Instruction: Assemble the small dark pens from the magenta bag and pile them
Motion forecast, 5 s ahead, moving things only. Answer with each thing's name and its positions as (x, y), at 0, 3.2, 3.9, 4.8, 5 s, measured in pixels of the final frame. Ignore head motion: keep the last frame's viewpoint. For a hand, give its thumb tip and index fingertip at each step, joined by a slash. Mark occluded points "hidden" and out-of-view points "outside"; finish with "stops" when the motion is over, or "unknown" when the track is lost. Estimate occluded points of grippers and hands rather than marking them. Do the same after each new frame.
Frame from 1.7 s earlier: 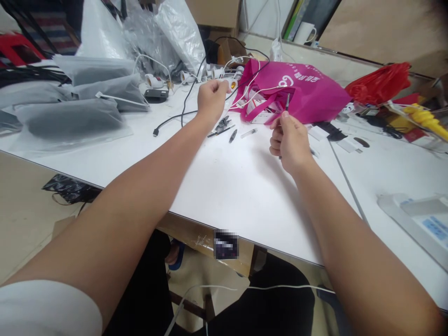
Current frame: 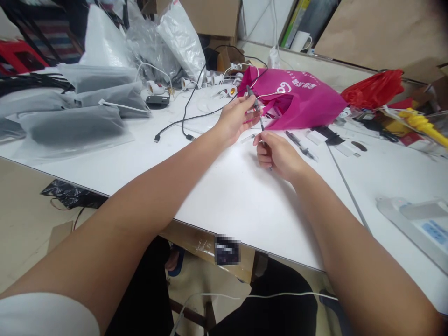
dark pen with clear barrel: (263, 133) (271, 139) stops
dark pen grip tip: (252, 96) hidden (269, 121) stops
right hand: (256, 134)/(258, 144) (255, 116)/(267, 138) (258, 112)/(267, 139) (254, 117)/(268, 137) (255, 116)/(267, 137)

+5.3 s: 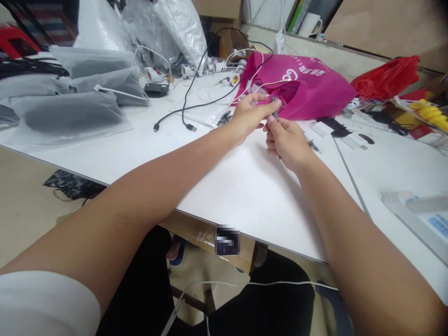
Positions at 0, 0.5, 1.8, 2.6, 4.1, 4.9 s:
dark pen with clear barrel: (277, 127) (278, 126) (279, 125) (283, 119) (295, 127) (296, 125)
dark pen grip tip: (275, 108) (276, 108) (276, 108) (287, 102) hidden (297, 114)
left hand: (283, 97)/(268, 99) (278, 101)/(272, 97) (296, 98)/(277, 118) (295, 99)/(288, 107) (281, 152)/(300, 131) (278, 151)/(297, 133)
right hand: (258, 103)/(270, 126) (257, 104)/(272, 125) (256, 107)/(273, 126) (271, 97)/(279, 120) (287, 99)/(300, 126) (282, 106)/(297, 128)

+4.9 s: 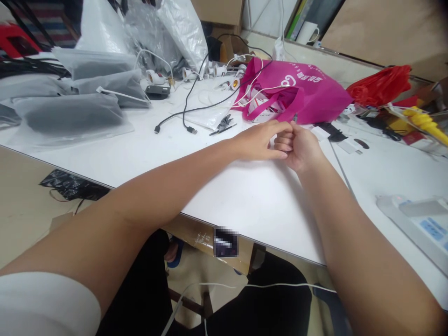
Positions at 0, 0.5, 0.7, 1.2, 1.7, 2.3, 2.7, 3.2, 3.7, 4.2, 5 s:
dark pen with clear barrel: (294, 131) (294, 131) (294, 134) (299, 138) (311, 150) stops
dark pen grip tip: (295, 119) (292, 124) (291, 129) (292, 131) (294, 133) (298, 137) stops
clear pen barrel: hidden hidden hidden (250, 132) (269, 137) (276, 129) (281, 127) (280, 128) (279, 128) (277, 126) (273, 124)
left hand: (276, 155)/(295, 137) (279, 137)/(273, 140) (272, 136)/(266, 143) (226, 101)/(228, 106) (249, 134)/(256, 134) (253, 114)/(258, 116) (245, 104)/(239, 109) (230, 116)/(227, 115) (227, 122)/(228, 122) (250, 108)/(252, 113) (277, 113)/(273, 115)
right hand: (281, 111)/(295, 132) (287, 128)/(286, 137) (290, 135)/(287, 140) (294, 144)/(295, 145) (271, 142)/(267, 133) (270, 133)/(266, 129) (276, 133)/(270, 130) (275, 134)/(269, 133) (275, 133)/(269, 134) (266, 121)/(266, 125) (263, 111)/(268, 130)

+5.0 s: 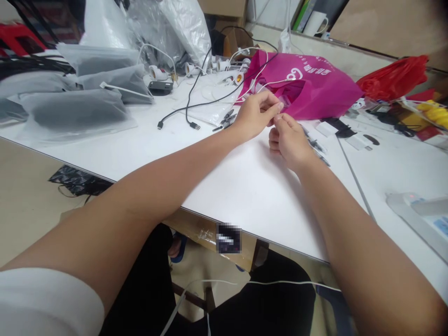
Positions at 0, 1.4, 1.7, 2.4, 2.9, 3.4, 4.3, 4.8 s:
clear pen barrel: (279, 119) (292, 131) (290, 131) (291, 131) (289, 131) (289, 132) (289, 133) (293, 137)
left hand: (283, 107)/(278, 109) (281, 132)/(283, 132) (278, 140)/(282, 137) (278, 137)/(279, 135) (279, 137)/(280, 137) (279, 139)/(281, 138) (278, 137)/(277, 136) (283, 124)/(276, 128)
right hand: (268, 105)/(273, 125) (298, 103)/(302, 116) (290, 107)/(299, 116) (291, 106)/(301, 116) (296, 108)/(298, 114) (289, 102)/(296, 116) (295, 108)/(296, 117) (289, 103)/(301, 118)

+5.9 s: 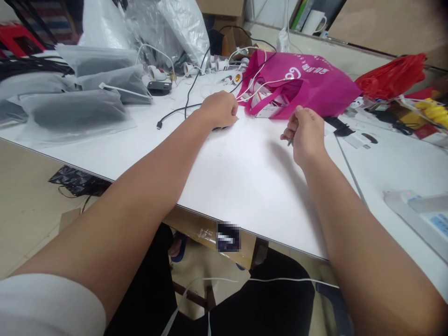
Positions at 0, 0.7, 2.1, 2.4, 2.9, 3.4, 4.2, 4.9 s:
clear pen barrel: (292, 137) (290, 139) (289, 139) (289, 140) (288, 141) (274, 137) (274, 130) (276, 129)
thin dark pen refill: (223, 128) hidden hidden hidden hidden (270, 115) (272, 116) (277, 110)
left hand: (234, 123)/(236, 122) (240, 127)/(241, 128) (252, 128)/(251, 134) (252, 131)/(250, 135) (252, 129)/(251, 130) (279, 94)/(276, 113) (299, 120)/(289, 110) (299, 94)/(291, 101)
right hand: (290, 100)/(297, 119) (286, 102)/(297, 120) (284, 104)/(291, 122) (283, 103)/(291, 122) (284, 108)/(290, 123) (254, 120)/(272, 132) (258, 116)/(270, 130) (262, 112)/(270, 129)

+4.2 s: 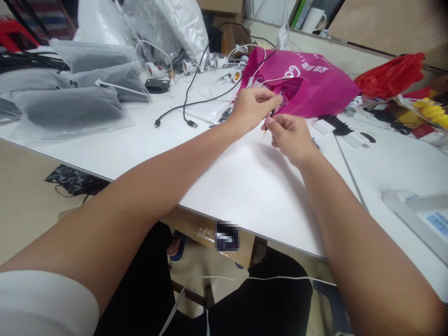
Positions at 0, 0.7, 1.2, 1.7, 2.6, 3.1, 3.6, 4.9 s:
clear pen barrel: (272, 129) (275, 127) (273, 123) (279, 130) (287, 127) (286, 129) (287, 129) (290, 129)
thin dark pen refill: (270, 114) (275, 109) (263, 80) (278, 107) (295, 94) (294, 96) (297, 96) (299, 97)
left hand: (298, 119)/(287, 109) (298, 93)/(290, 99) (255, 60)/(266, 57) (288, 88)/(285, 100) (233, 86)/(235, 96) (213, 122)/(219, 123) (220, 112)/(223, 118) (230, 118)/(229, 123)
right hand: (257, 114)/(269, 129) (260, 110)/(269, 128) (262, 102)/(265, 127) (273, 90)/(275, 122) (285, 88)/(283, 117) (283, 94)/(282, 117) (286, 98)/(289, 118) (285, 98)/(290, 120)

